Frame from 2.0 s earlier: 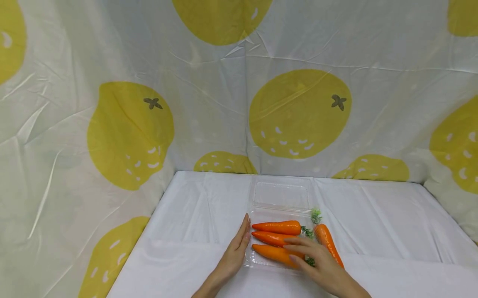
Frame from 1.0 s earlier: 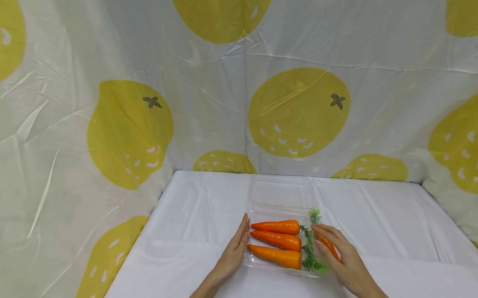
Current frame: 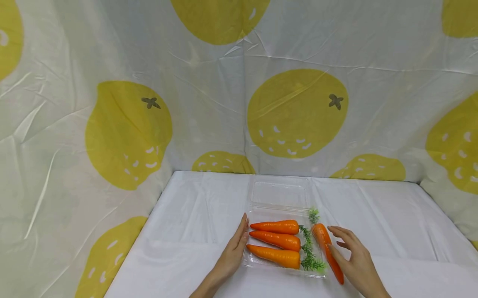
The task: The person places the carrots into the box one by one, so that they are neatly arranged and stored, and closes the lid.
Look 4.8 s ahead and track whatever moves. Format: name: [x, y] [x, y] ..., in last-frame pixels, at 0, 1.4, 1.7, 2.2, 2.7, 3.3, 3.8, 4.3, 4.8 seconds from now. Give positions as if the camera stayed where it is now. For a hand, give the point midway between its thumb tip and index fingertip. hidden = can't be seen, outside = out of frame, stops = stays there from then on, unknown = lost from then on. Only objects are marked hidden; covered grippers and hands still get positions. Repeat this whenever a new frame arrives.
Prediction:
orange carrot with green top: [326, 246] [326, 245] [326, 245] [327, 244] [330, 244] [338, 245] [344, 247] [343, 252] [343, 253]
right hand: [323, 236] [321, 243] [321, 243] [324, 242] [328, 245] [336, 247] [343, 249] [341, 247] [333, 238]

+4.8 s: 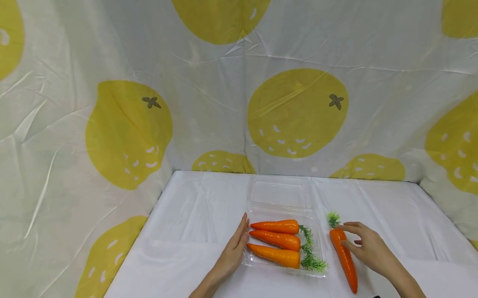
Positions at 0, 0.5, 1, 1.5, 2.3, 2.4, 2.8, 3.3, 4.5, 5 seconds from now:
orange carrot with green top: [343, 252] [343, 253] [346, 255] [348, 257] [355, 257] [356, 258] [354, 260] [354, 259] [351, 255] [354, 246]
right hand: [333, 238] [331, 242] [335, 243] [343, 245] [354, 248] [351, 249] [347, 255] [348, 258] [348, 258] [354, 251]

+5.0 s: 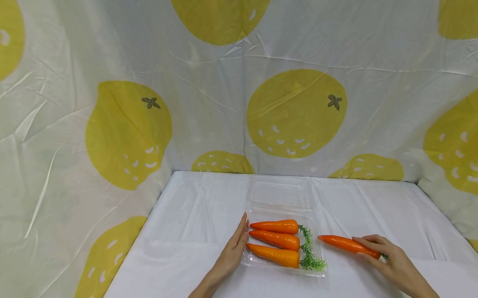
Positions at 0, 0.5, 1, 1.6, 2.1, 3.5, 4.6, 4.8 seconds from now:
orange carrot with green top: [353, 246] [359, 234] [356, 225] [326, 224] [301, 232] [282, 243] [277, 244] [276, 244]
right hand: [353, 250] [358, 237] [354, 228] [324, 228] [300, 235] [278, 244] [273, 244] [274, 243]

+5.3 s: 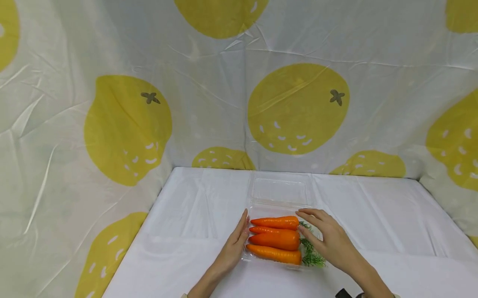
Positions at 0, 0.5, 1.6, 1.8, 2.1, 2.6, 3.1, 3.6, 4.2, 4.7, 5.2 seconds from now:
left hand: [243, 219] [235, 208] [241, 182] [241, 179] [240, 175] [239, 169] [237, 175] [238, 193] [239, 210] [241, 218] [240, 224]
right hand: [293, 221] [318, 197] [310, 190] [310, 187] [312, 184] [319, 181] [323, 187] [326, 201] [325, 224] [318, 228] [314, 233]

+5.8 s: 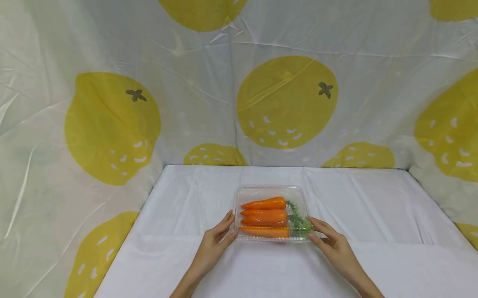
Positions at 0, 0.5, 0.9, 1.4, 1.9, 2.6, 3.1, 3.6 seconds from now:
left hand: [231, 225] [232, 227] [232, 233] stops
right hand: [304, 227] [305, 230] [305, 233] [306, 236] [306, 237] [307, 234] [307, 234] unknown

